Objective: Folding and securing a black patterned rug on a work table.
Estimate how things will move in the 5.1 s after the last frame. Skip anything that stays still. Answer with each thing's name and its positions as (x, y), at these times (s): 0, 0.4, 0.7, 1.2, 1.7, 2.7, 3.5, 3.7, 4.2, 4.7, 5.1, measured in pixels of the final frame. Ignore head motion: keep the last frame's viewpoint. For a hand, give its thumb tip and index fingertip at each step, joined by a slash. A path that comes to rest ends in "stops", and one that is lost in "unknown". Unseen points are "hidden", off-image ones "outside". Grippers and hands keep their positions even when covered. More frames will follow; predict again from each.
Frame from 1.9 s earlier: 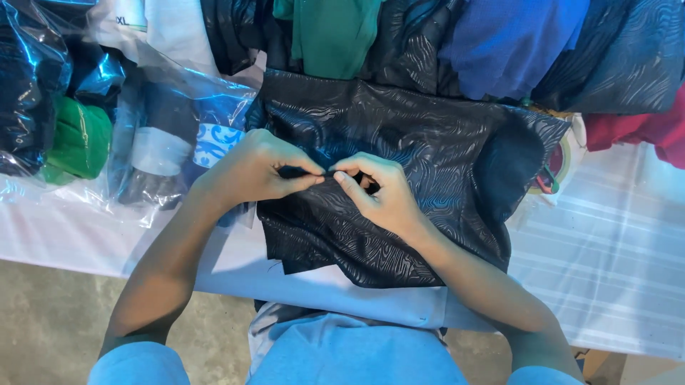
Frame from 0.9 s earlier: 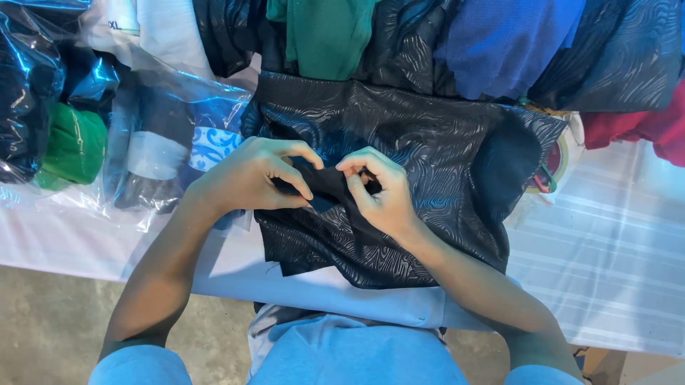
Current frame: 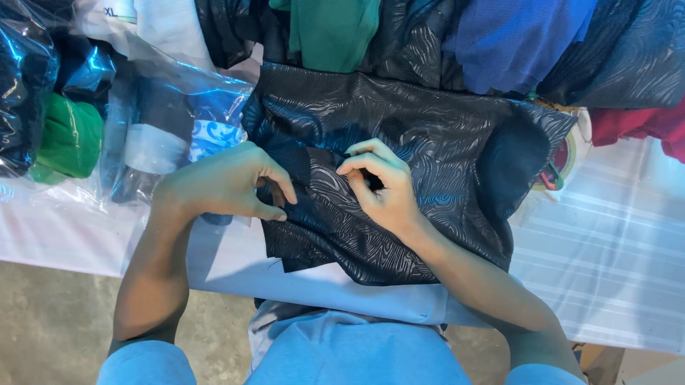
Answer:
left hand: (283, 213)/(301, 204) (308, 186)/(324, 175) (332, 157)/(335, 149) (296, 204)/(304, 198) (294, 190)/(303, 193) (294, 224)/(300, 213) (319, 162)/(294, 187) (319, 157)/(292, 185) (325, 164)/(320, 169) (304, 255)/(296, 242) (294, 257)/(296, 248)
right hand: (348, 160)/(339, 171) (353, 162)/(337, 169) (349, 165)/(338, 165) (348, 164)/(356, 154) (345, 162)/(344, 163) (348, 157)/(356, 154) (318, 221)/(331, 175) (331, 182)/(334, 172) (330, 188)/(342, 176) (353, 151)/(354, 137) (351, 154)/(351, 144)

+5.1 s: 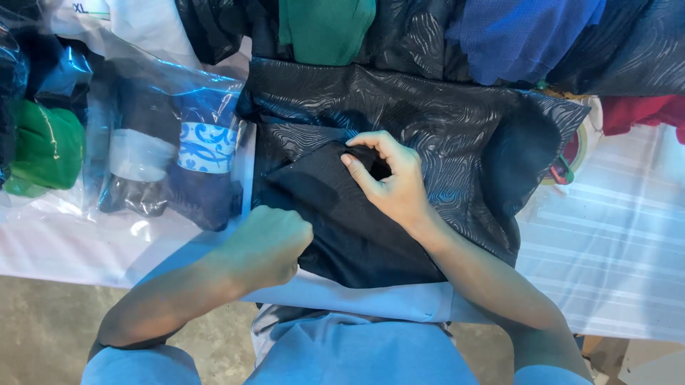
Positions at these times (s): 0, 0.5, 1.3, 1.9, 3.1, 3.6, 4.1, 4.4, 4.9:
left hand: (293, 258)/(294, 249) (296, 232)/(307, 237) (342, 193)/(344, 159) (334, 147)/(341, 140) (299, 247)/(302, 224) (300, 217)/(310, 214) (299, 208)/(325, 199) (315, 193)/(324, 193) (326, 181)/(342, 182)
right hand: (349, 152)/(349, 141) (350, 155)/(346, 144) (355, 152)/(360, 133) (359, 153)/(353, 142) (367, 155)/(357, 139) (365, 150)/(362, 134) (365, 156)/(345, 156) (354, 164)/(342, 161) (342, 179)/(340, 171)

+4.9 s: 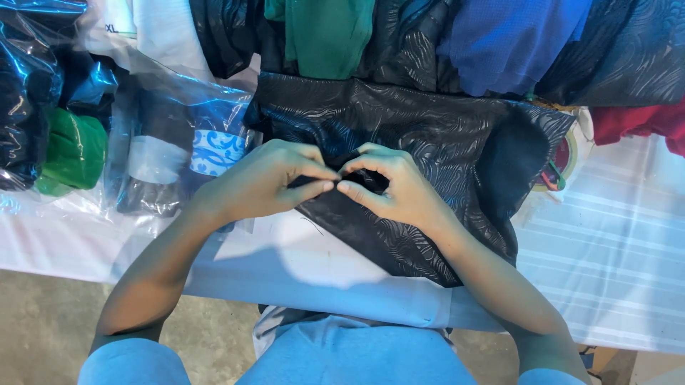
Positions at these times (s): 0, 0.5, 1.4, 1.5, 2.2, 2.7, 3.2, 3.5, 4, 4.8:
black patterned fabric: (400, 171) (400, 172) (400, 171) (400, 172) (394, 182) (394, 182) (400, 186) (401, 172) (399, 177) (387, 202)
left hand: (327, 185)/(343, 186) (320, 179)/(332, 152) (319, 177)/(322, 181) (322, 169)/(329, 173) (300, 183)/(304, 176) (312, 143)/(317, 114) (307, 105)/(301, 91) (285, 85)/(282, 77) (268, 92)/(276, 90) (270, 200)/(278, 195)
right hand: (342, 182)/(340, 175) (347, 177)/(350, 179) (357, 168)/(352, 145) (351, 176)/(345, 140) (365, 183)/(345, 173) (429, 136)/(428, 118) (503, 125)/(520, 99) (511, 113)/(517, 99) (536, 139)/(543, 134) (434, 168)/(440, 150)

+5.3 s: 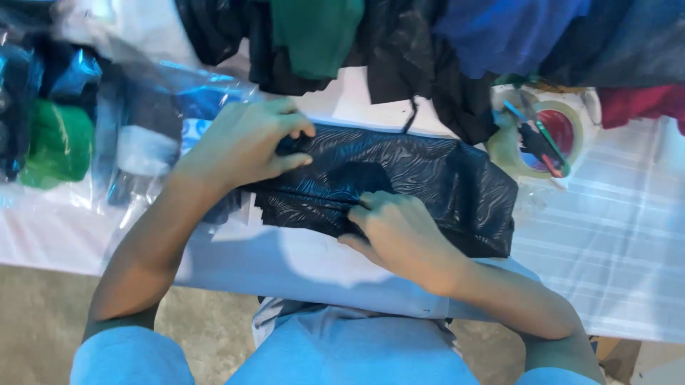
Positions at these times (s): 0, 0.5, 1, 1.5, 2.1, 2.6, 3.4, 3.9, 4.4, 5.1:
black patterned fabric: (383, 189) (383, 191) (373, 194) (369, 147) (372, 146) (361, 138) (362, 140) (363, 137) (364, 138) (380, 138)
left hand: (303, 163)/(305, 137) (312, 152)/(315, 123) (297, 151)/(298, 128) (273, 136)/(256, 93) (268, 110)/(247, 78) (241, 85)/(223, 71) (244, 88)/(223, 72) (249, 91)/(225, 77) (246, 92)/(225, 69) (259, 108)/(258, 75)
right hand: (347, 238)/(353, 225) (326, 235)/(327, 232) (428, 176)/(426, 131) (456, 125)/(473, 110) (468, 153)/(515, 151) (452, 157)/(464, 118) (475, 160)/(495, 127) (509, 125)/(483, 118) (476, 152)/(471, 125) (585, 112)/(549, 98)

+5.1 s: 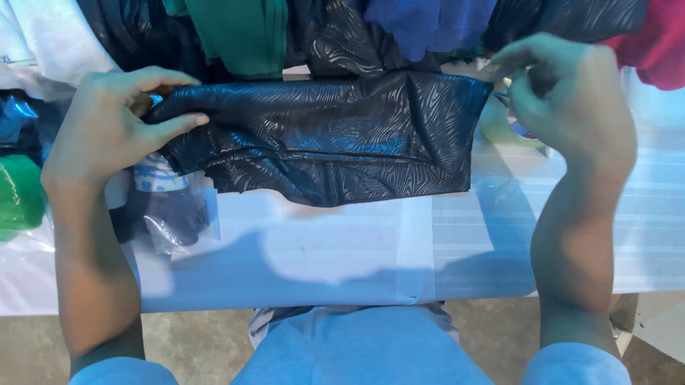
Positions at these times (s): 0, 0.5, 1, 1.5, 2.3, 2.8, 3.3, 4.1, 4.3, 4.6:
black patterned fabric: (326, 137) (324, 139) (327, 135) (339, 149) (346, 185) (300, 169) (285, 136) (342, 124) (353, 120) (365, 118)
left hand: (203, 122)/(195, 89) (194, 127)/(188, 103) (201, 152)/(184, 129) (292, 140)/(270, 107) (349, 215)/(311, 197) (289, 214)/(318, 166) (297, 163)/(298, 105) (331, 152)/(323, 159) (326, 171)/(283, 180) (319, 174)/(301, 173)
right hand: (532, 80)/(495, 70) (418, 118)/(427, 80) (447, 125)/(446, 103) (418, 133)/(427, 108) (395, 185)/(385, 161) (382, 71)/(407, 65) (332, 150)/(321, 121) (347, 181)/(347, 178) (360, 170)/(355, 140) (352, 147)/(353, 134)

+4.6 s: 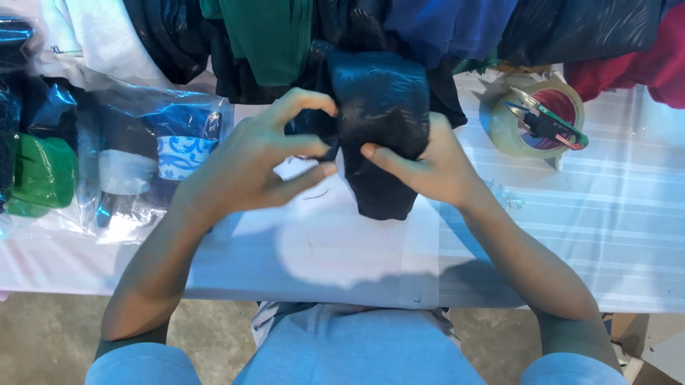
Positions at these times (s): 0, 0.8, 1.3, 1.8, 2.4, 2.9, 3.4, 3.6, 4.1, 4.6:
black patterned fabric: (380, 120) (350, 149) (315, 142) (331, 156) (336, 166) (336, 167) (336, 167) (336, 167) (347, 163) (353, 166)
black fabric tie strip: hidden (315, 223) (329, 223) (327, 217) (323, 210) (319, 198) (306, 191) (320, 195) (347, 150) (359, 144)
left hand: (334, 169)/(317, 167) (321, 132)/(327, 160) (320, 112)/(323, 101) (291, 72)/(301, 79) (324, 221)/(327, 219) (310, 195)/(314, 197) (299, 194)/(292, 198) (339, 197)/(325, 207) (347, 162)/(348, 155) (359, 168)/(364, 148)
right hand: (366, 147)/(367, 134) (348, 202)/(337, 197) (349, 218)/(378, 233) (360, 220)/(381, 221) (361, 201)/(364, 213) (386, 171)/(365, 166) (368, 142)/(360, 127) (368, 142)/(363, 120) (368, 151)/(352, 133) (361, 184)/(349, 168)

